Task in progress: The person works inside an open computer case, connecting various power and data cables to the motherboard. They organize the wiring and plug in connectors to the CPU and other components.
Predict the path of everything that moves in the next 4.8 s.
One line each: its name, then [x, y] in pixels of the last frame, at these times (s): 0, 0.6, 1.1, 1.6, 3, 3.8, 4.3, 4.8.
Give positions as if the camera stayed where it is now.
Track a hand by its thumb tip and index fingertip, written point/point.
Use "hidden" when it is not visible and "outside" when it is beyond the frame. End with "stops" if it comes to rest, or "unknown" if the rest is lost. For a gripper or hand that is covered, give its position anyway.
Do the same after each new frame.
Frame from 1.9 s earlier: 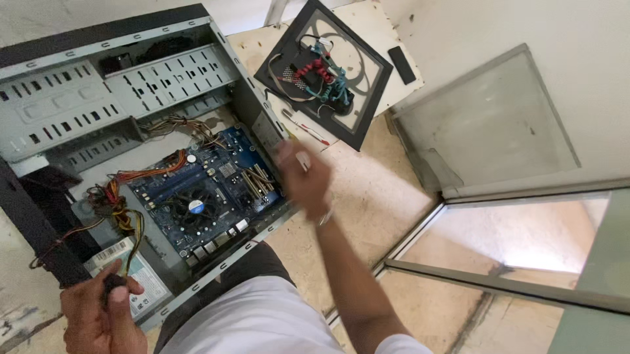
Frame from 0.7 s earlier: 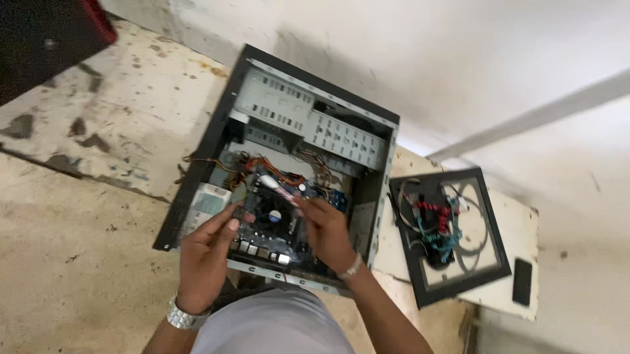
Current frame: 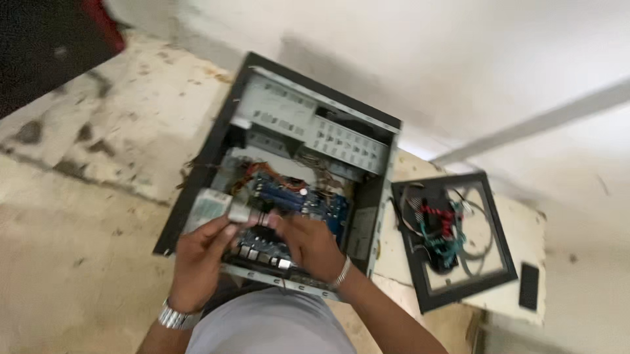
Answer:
red and white toothbrush: [260, 218] [400, 223] [393, 239] stops
yellow and black CPU power cable: [236, 200] [235, 209] [248, 214] [238, 223] [254, 206] [264, 207] stops
left hand: [233, 230]/[239, 214] [209, 238]/[197, 227] [232, 248]/[224, 237] [240, 250]/[228, 233] [197, 245]/[199, 236] [206, 248]/[206, 242] stops
right hand: [290, 230]/[277, 210] [401, 229]/[401, 226] [394, 209]/[394, 208] [245, 241]/[235, 242] [254, 211]/[253, 221] [260, 222]/[253, 228] [254, 235]/[255, 236] [252, 240]/[256, 242]

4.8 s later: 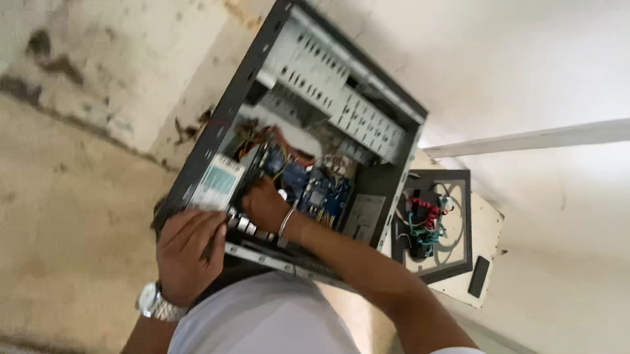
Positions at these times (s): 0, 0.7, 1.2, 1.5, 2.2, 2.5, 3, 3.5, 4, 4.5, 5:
yellow and black CPU power cable: [272, 175] [254, 187] stops
bundle of multicolored power cables: [205, 120] [205, 120] [205, 120] [205, 120] [199, 122] [240, 149] [275, 166] [306, 145] [289, 128] stops
left hand: [226, 223]/[226, 212] [203, 262]/[213, 240] [120, 186]/[132, 178] [157, 162]/[155, 123] [179, 121]/[193, 124] [240, 169]/[234, 172] [263, 170]/[267, 163] [297, 148]/[296, 132] [297, 114]/[298, 106] [296, 114]/[290, 119] [297, 115]/[275, 136]
right hand: [253, 208]/[257, 211] [258, 181]/[268, 181] [288, 172]/[292, 164] [259, 163]/[259, 159] [276, 166]/[308, 136] [254, 150]/[255, 141] [293, 189]/[315, 144] [324, 159]/[321, 147] [314, 134]/[306, 122] [302, 135]/[307, 118] [301, 152]/[307, 125]

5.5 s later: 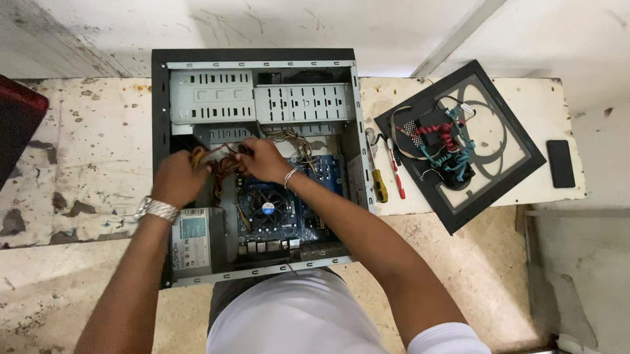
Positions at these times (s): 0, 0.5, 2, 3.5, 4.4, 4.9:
bundle of multicolored power cables: [215, 161] [230, 164] [226, 153] stops
left hand: [209, 166]/[198, 177] [219, 168]/[216, 165] [222, 158]/[221, 153] [231, 161]/[230, 157] [224, 146]/[220, 147] [223, 142]/[212, 146]
right hand: [237, 157]/[239, 157] [250, 165]/[254, 161] [238, 150]/[235, 147] [235, 147]/[236, 155] [248, 158]/[246, 152] [251, 156]/[246, 147]

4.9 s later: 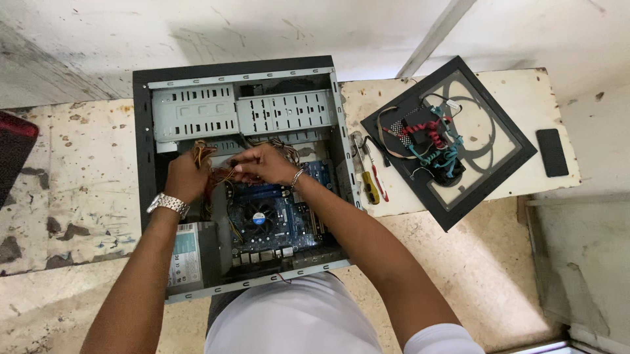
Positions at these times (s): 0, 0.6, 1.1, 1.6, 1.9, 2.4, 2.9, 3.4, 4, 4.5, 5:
yellow and black CPU power cable: [234, 226] [234, 226] [225, 233] [229, 240] [221, 244] [228, 237] [222, 232] [205, 238] [220, 230] [217, 232] [216, 234]
bundle of multicolored power cables: [211, 164] [206, 162] [217, 177] [229, 172] [231, 171] [234, 170] [235, 169] [228, 169] [227, 171] stops
left hand: [209, 157]/[200, 161] [217, 163]/[209, 171] [221, 182]/[217, 172] [220, 183]/[220, 166] [221, 183]/[221, 167] [226, 183]/[223, 178] [233, 177]/[229, 171] [224, 180]/[223, 173] stops
right hand: [236, 168]/[232, 160] [228, 205]/[222, 192] [233, 235]/[240, 235] [236, 245]/[248, 245] [229, 244]/[244, 242] [237, 243]/[250, 242] [232, 237]/[238, 234] [215, 243]/[208, 239] [236, 234]/[228, 236] [229, 238]/[224, 238] [227, 238]/[222, 242]

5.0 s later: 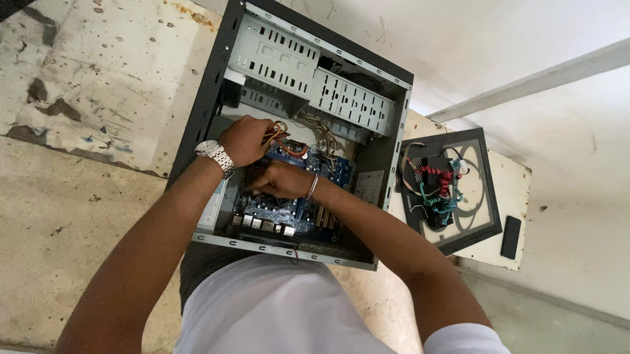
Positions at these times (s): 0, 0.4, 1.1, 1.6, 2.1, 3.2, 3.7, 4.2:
yellow and black CPU power cable: [245, 186] [246, 188] [240, 192] [238, 194] [237, 195] [239, 188] [248, 181] [248, 181]
bundle of multicolored power cables: [275, 133] [278, 137] [280, 139] [279, 138] [281, 139] [271, 129] [254, 122] [251, 121]
left hand: [272, 138]/[271, 128] [273, 144]/[273, 135] [274, 146]/[271, 140] [275, 146]/[270, 139] [276, 147]/[272, 139] [278, 132]/[261, 137] [262, 126]/[243, 128] [255, 120]/[249, 117]
right hand: [252, 195]/[245, 196] [254, 200]/[256, 199] [242, 197]/[248, 200] [242, 199]/[251, 202] [237, 201]/[253, 206] [248, 202]/[236, 199] [270, 154]/[272, 161] [257, 142]/[260, 130]

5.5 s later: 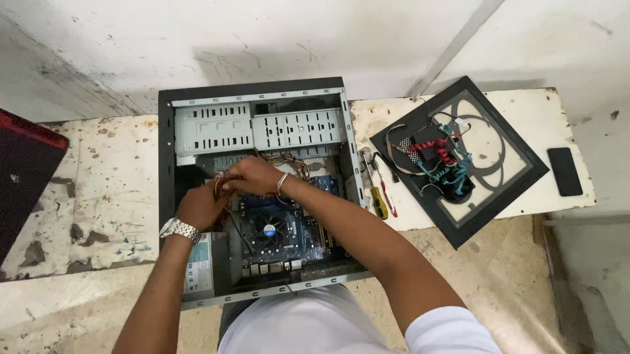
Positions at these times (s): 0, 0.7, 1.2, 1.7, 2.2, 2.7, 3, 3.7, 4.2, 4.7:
bundle of multicolored power cables: [222, 186] [221, 187] [217, 185] [220, 185] [228, 185] [221, 191] [229, 196] [226, 199] [231, 204] [237, 202]
left hand: [225, 197]/[218, 196] [217, 189]/[213, 197] [235, 177]/[231, 196] [232, 186]/[224, 200] [233, 197]/[226, 195] [228, 200]/[222, 201] [232, 199]/[230, 201] [235, 204]/[228, 207] [245, 205]/[233, 213] [232, 206]/[227, 212]
right hand: [224, 182]/[235, 187] [244, 178]/[248, 179] [232, 180]/[235, 182] [247, 190]/[251, 188] [238, 183]/[242, 176] [235, 186]/[217, 180] [238, 189]/[228, 181] [229, 196]/[234, 189] [232, 193]/[236, 192] [235, 195]/[245, 194]

